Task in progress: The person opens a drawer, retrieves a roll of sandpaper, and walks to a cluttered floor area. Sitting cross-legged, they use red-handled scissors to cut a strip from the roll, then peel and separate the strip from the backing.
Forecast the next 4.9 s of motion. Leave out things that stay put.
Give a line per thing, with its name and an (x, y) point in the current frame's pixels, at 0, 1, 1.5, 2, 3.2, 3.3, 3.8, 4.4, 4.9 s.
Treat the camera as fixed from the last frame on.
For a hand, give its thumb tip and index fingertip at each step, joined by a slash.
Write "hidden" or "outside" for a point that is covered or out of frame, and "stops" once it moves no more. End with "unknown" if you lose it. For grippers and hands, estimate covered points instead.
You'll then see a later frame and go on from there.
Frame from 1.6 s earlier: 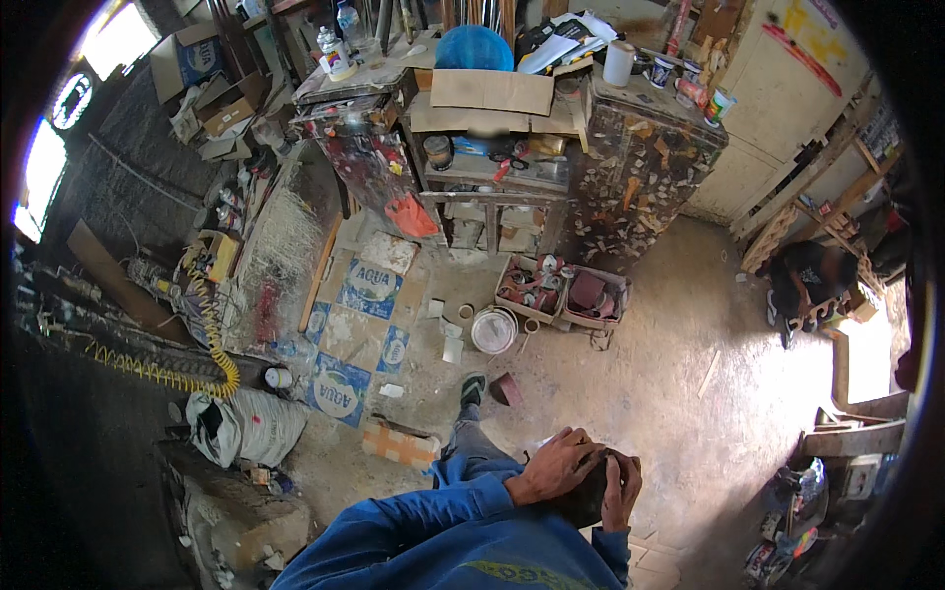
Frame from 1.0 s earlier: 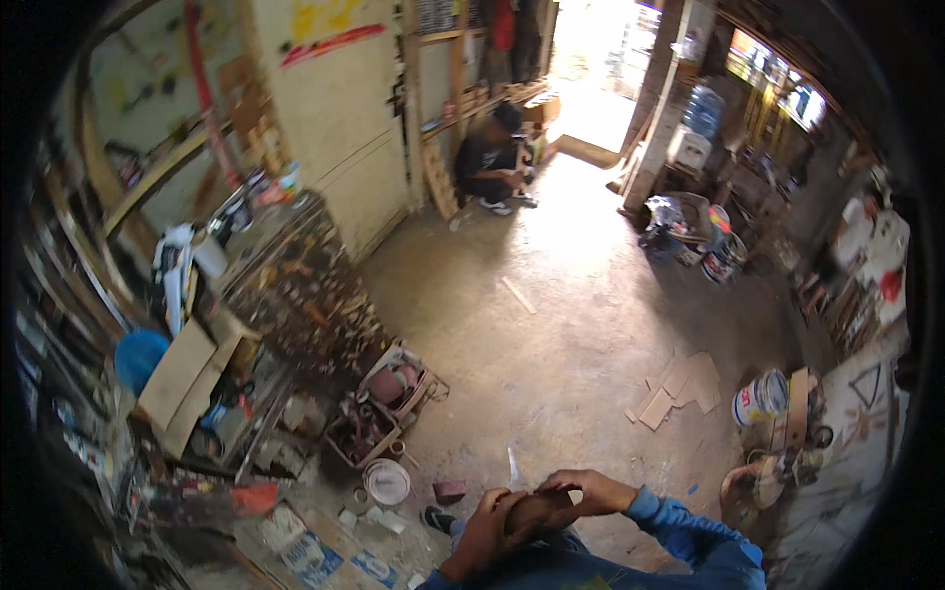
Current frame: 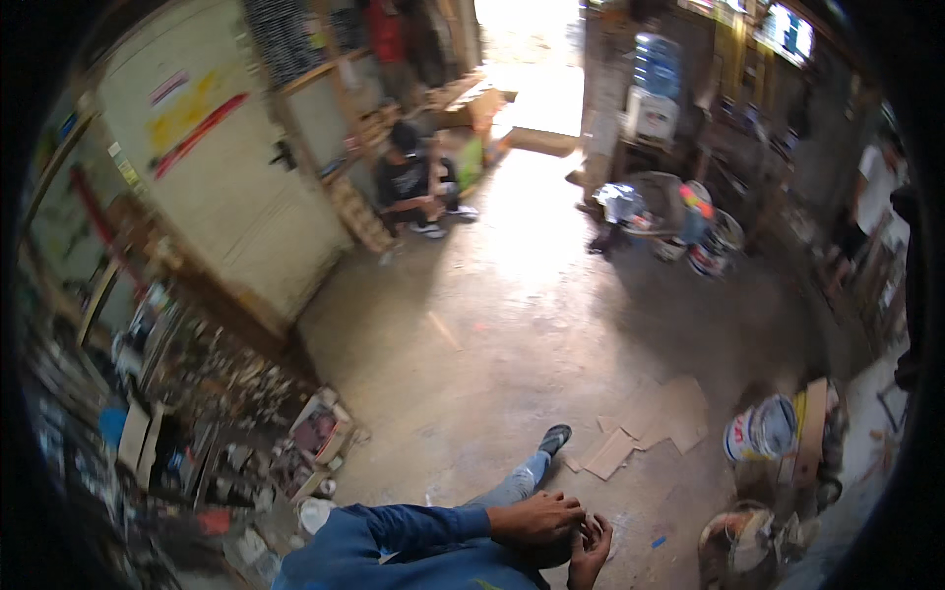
green wheel with sandpaper rim: (552, 543) (854, 283) (828, 267) (877, 283) hidden hidden hidden hidden hidden
left hand: (569, 531)/(579, 514) (847, 288)/(850, 267) (841, 241)/(837, 239) (876, 275)/(875, 274) (897, 319)/(895, 320) (891, 328)/(890, 323) (902, 337)/(899, 333) unknown
right hand: (573, 530)/(593, 515) (833, 344)/(821, 352) (831, 299)/(822, 303) (871, 310)/(865, 306) (882, 388)/(880, 391) (889, 389)/(887, 391) unknown

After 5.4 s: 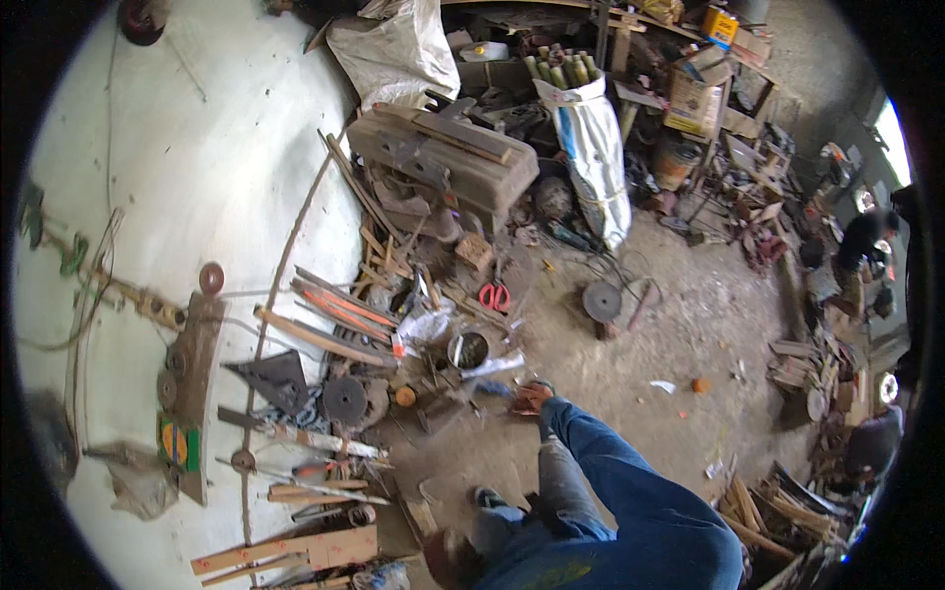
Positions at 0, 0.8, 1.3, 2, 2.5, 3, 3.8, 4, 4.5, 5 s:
green wheel with sandpaper rim: (450, 559) hidden hidden (627, 412) (710, 313) (752, 248) (793, 252) (782, 261) (762, 272) (764, 262)
red-handled scissors: (495, 291) (493, 288) (585, 414) (729, 391) (810, 306) (836, 246) (816, 252) (804, 259) (791, 260) (773, 283)
left hand: (462, 523)/(475, 525) (471, 458)/(475, 468) (502, 422)/(508, 431) (647, 398)/(643, 403) (726, 312)/(722, 329) (756, 228)/(748, 246) (789, 249)/(792, 243) (779, 263)/(784, 256) (763, 268)/(763, 266) (764, 257)/(763, 251)
right hand: (519, 384)/(513, 390) (486, 322)/(488, 327) (562, 422)/(561, 427) (676, 399)/(664, 410) (769, 342)/(762, 329) (806, 272)/(807, 279) (795, 281)/(799, 280) (781, 284)/(786, 285) (774, 285)/(772, 286) (751, 302)/(757, 308)

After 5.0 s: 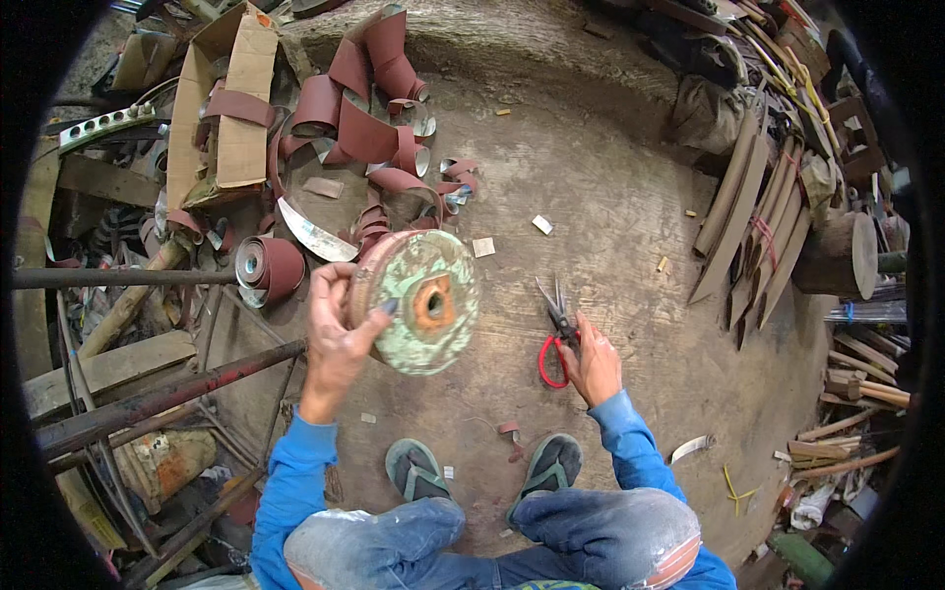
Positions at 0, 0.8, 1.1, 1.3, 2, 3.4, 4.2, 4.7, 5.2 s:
green wheel with sandpaper rim: (418, 301) (487, 383) (449, 359) (445, 366) (457, 373) (451, 377) (454, 377) (449, 377) (446, 377)
red-handled scissors: (563, 336) (559, 329) (560, 352) (570, 389) (612, 431) (496, 450) (501, 446) (506, 448) (517, 463)
left hand: (391, 307)/(356, 265) (454, 366)/(456, 316) (418, 373)/(419, 311) (399, 360)/(414, 307) (443, 367)/(436, 328) (448, 371)/(419, 328) (454, 377)/(421, 332) (450, 381)/(419, 337) (449, 394)/(403, 341)
right hand: (551, 355)/(577, 312) (553, 364)/(585, 315) (552, 369)/(570, 337) (576, 397)/(569, 380) (643, 421)/(597, 407) (510, 450)/(490, 458) (503, 445)/(494, 455) (506, 440)/(504, 461) (515, 420)/(516, 479)

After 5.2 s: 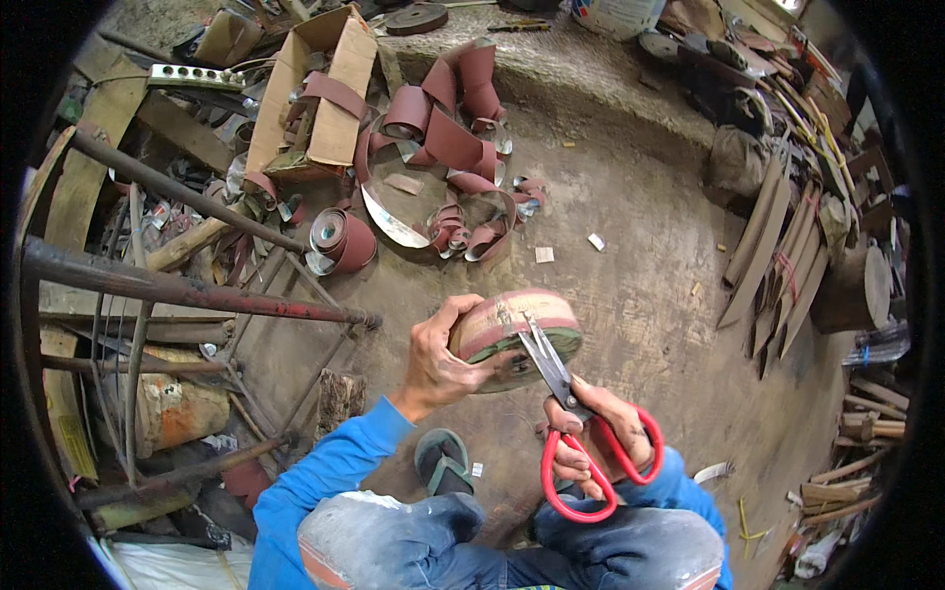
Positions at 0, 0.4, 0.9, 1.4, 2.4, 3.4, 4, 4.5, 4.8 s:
green wheel with sandpaper rim: (515, 338) (570, 353) (558, 318) (531, 367) (534, 326) (560, 351) (486, 283) (464, 286) (461, 288)
red-handled scissors: (577, 414) (538, 405) (592, 354) (675, 335) (582, 400) (638, 396) (577, 407) (568, 386) (565, 387)
left hand: (516, 355)/(482, 300) (544, 346)/(527, 317) (544, 339)/(524, 315) (538, 335)/(534, 301) (542, 322)/(510, 279) (533, 315)/(520, 293) (491, 317)/(460, 273) (496, 331)/(476, 286) (495, 331)/(477, 289)
right hand: (579, 373)/(575, 429) (553, 388)/(543, 437) (533, 392)/(588, 325) (659, 318)/(640, 325) (581, 389)/(574, 422) (656, 321)/(647, 384) (569, 393)/(554, 406) (549, 389)/(570, 373) (544, 390)/(567, 374)

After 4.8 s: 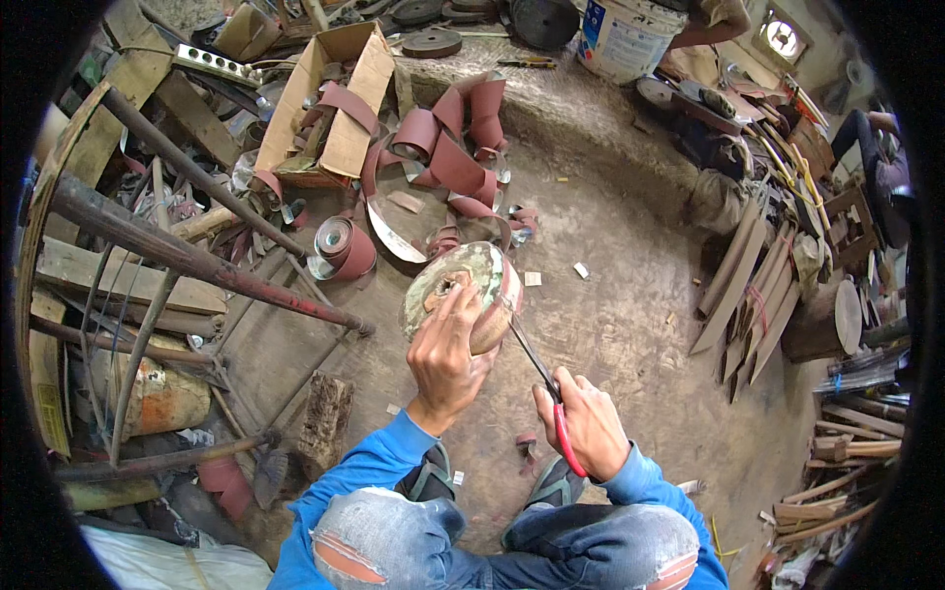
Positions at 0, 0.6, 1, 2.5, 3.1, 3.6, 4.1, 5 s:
green wheel with sandpaper rim: (465, 298) (509, 326) (481, 293) (495, 286) (475, 289) (480, 295) (483, 310) (520, 392)
red-handled scissors: (552, 394) (569, 377) (563, 394) (601, 376) (565, 391) (560, 378) (624, 400) (546, 435)
left hand: (491, 340)/(481, 299) (522, 358)/(506, 319) (498, 332)/(472, 293) (493, 333)/(472, 284) (491, 340)/(483, 303) (494, 342)/(492, 299) (464, 345)/(451, 294) (504, 426)/(521, 371)
right hand: (533, 395)/(553, 383) (550, 372)/(561, 377) (550, 399)/(540, 398) (600, 419)/(602, 393) (544, 402)/(551, 399) (534, 381)/(553, 370) (611, 376)/(609, 381) (561, 449)/(567, 377)

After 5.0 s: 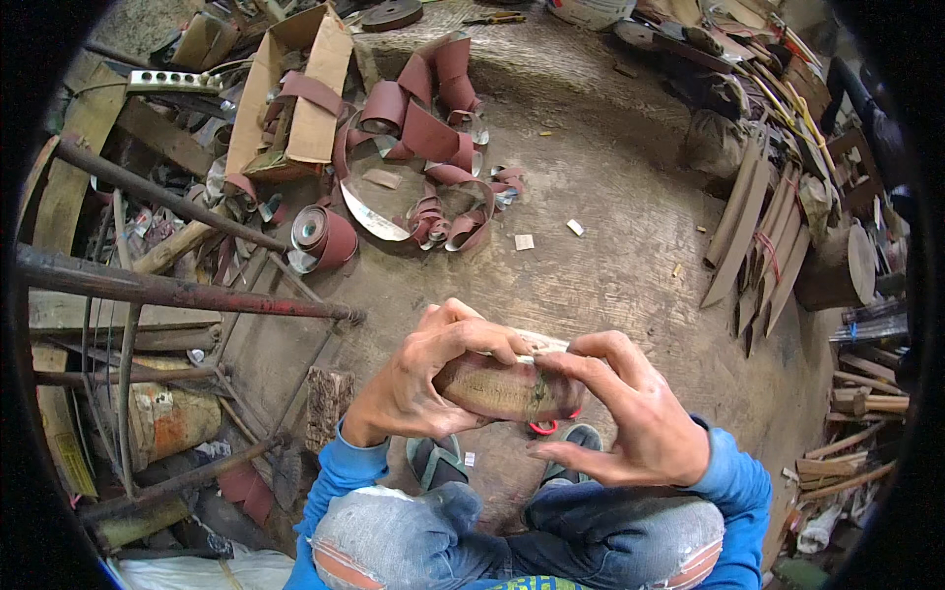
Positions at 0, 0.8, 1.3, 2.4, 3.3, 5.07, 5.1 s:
green wheel with sandpaper rim: (506, 379) (535, 382) (534, 395) (544, 321) (529, 334) (491, 344) (488, 338)
red-handled scissors: (548, 425) (548, 425) (548, 425) (548, 425) (548, 425) (550, 393) (552, 387)
left hand: (496, 415)/(504, 355) (501, 370)/(506, 342) (508, 397)/(523, 366) (498, 317)/(488, 309) (468, 343)/(427, 261) (487, 333)/(457, 297) (486, 336)/(455, 297)
right hand: (557, 441)/(556, 360) (529, 439)/(543, 376) (527, 433)/(550, 367) (522, 378)/(537, 335) (559, 376)/(547, 303) (544, 399)/(567, 371) (546, 395)/(570, 369)

